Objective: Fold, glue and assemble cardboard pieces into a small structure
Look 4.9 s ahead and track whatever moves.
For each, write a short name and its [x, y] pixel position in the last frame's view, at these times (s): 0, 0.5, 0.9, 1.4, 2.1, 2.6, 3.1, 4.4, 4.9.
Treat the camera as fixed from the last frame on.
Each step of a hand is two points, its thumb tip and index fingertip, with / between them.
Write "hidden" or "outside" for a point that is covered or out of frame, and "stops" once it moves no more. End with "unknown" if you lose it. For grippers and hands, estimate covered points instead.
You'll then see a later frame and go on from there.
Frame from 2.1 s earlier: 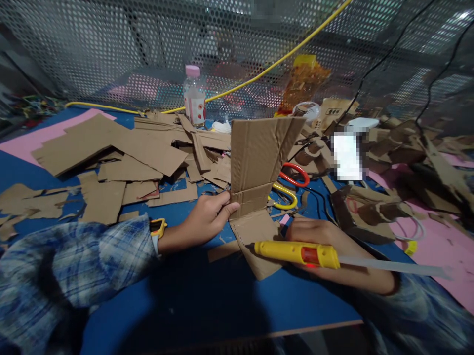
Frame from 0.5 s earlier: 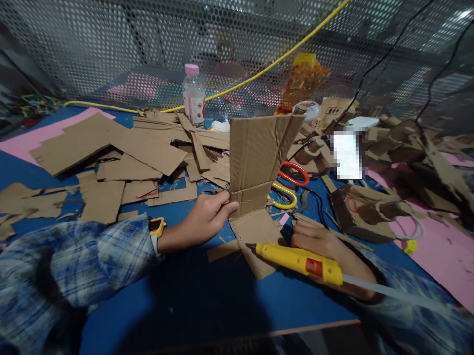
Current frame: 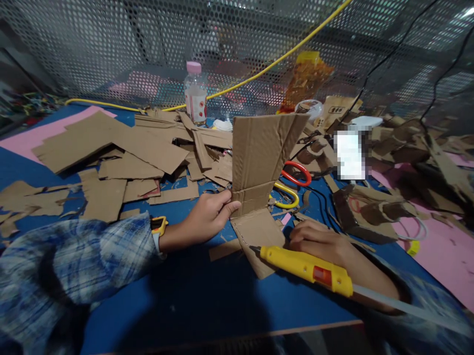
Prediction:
yellow hot glue gun: [307, 269] [310, 274] [317, 275] [340, 285] [320, 184] [335, 208] [284, 214] [301, 194] [296, 212]
long folded cardboard piece: [257, 186] [257, 186] [257, 186] [257, 188] [244, 187] stops
left hand: [237, 203]/[223, 215] [237, 202]/[224, 213] [237, 203]/[224, 213] [238, 202]/[222, 213] [302, 281]/[249, 224] [306, 295]/[290, 266] [263, 315]/[263, 294] [298, 281]/[281, 252] [267, 277]/[277, 281]
right hand: [291, 257]/[288, 262] [295, 264]/[298, 269] [310, 280]/[315, 281] [314, 299]/[324, 297] [314, 208]/[318, 195] [348, 225]/[346, 216] [303, 229]/[302, 230] [326, 220]/[321, 222] [315, 236]/[309, 239]

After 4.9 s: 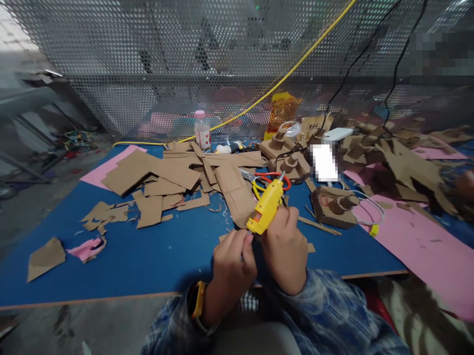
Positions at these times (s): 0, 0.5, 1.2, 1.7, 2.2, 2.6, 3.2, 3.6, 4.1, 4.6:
yellow hot glue gun: [266, 206] [262, 209] [277, 197] [271, 211] [269, 221] [270, 227] [273, 234] [274, 237] [277, 241] [280, 243]
left hand: [246, 235]/[254, 241] [249, 231]/[247, 247] [221, 190]/[221, 194] [237, 191]/[227, 193] [237, 191]/[226, 196] stops
right hand: [276, 218]/[273, 220] [274, 220]/[269, 219] [270, 207]/[265, 204] [264, 220]/[263, 220] [259, 228]/[256, 226] [259, 234]/[266, 234] [262, 240]/[275, 240] [262, 241]/[276, 243] [265, 245]/[280, 246] [268, 250]/[280, 252]

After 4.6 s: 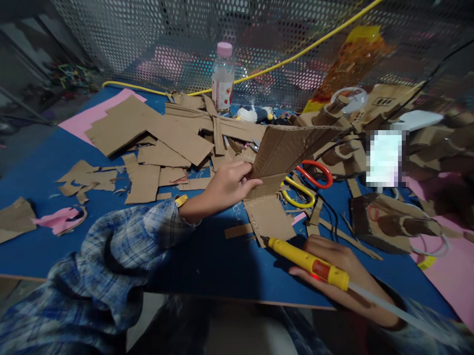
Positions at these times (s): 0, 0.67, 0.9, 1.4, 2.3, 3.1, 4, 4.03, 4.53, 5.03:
yellow hot glue gun: [308, 262] [305, 262] [306, 264] [307, 268] [304, 273] [311, 277] stops
right hand: [290, 268]/[305, 273] [294, 264]/[301, 266] [298, 262]/[312, 268] [301, 265]/[316, 271] [300, 268]/[302, 273] [311, 269]/[320, 281] [303, 275]/[315, 283] [303, 275]/[316, 283] [304, 274]/[323, 284] [305, 274]/[320, 286]

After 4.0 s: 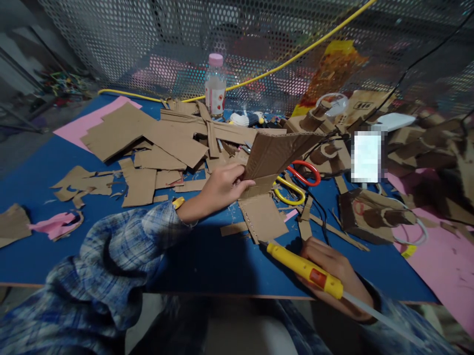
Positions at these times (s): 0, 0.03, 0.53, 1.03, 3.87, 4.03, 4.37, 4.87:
yellow hot glue gun: [304, 269] [304, 269] [304, 270] [303, 272] [280, 209] [281, 211] [284, 214] [288, 220]
right hand: [296, 268]/[307, 274] [295, 267]/[307, 274] [297, 267]/[314, 275] [298, 267]/[312, 277] [273, 218]/[270, 215] unknown

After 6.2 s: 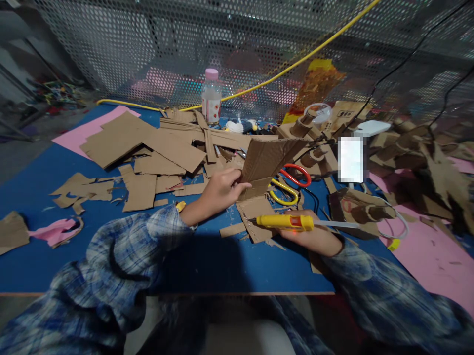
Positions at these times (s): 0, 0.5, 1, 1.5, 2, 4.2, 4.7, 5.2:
yellow hot glue gun: [285, 222] [289, 229] [294, 236] [298, 243] [301, 255] [294, 215] [299, 221] [302, 225]
left hand: [251, 184]/[236, 190] [251, 184]/[237, 190] [251, 184]/[236, 190] [251, 183]/[236, 190] [252, 183]/[236, 189] [238, 184]/[223, 188] stops
right hand: [275, 230]/[276, 230] [278, 234]/[283, 238] [281, 240]/[298, 249] [287, 248]/[306, 255] [292, 259]/[314, 267] [288, 221]/[282, 220] [291, 227]/[287, 225] [292, 232]/[298, 236]

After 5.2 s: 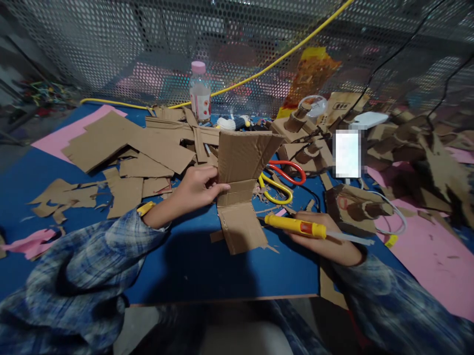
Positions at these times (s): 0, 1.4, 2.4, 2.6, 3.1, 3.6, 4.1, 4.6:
yellow hot glue gun: [295, 226] [296, 230] [300, 238] [301, 240] [302, 243] [305, 247] [308, 253] [311, 260]
right hand: [285, 233]/[291, 237] [286, 232]/[303, 240] unknown

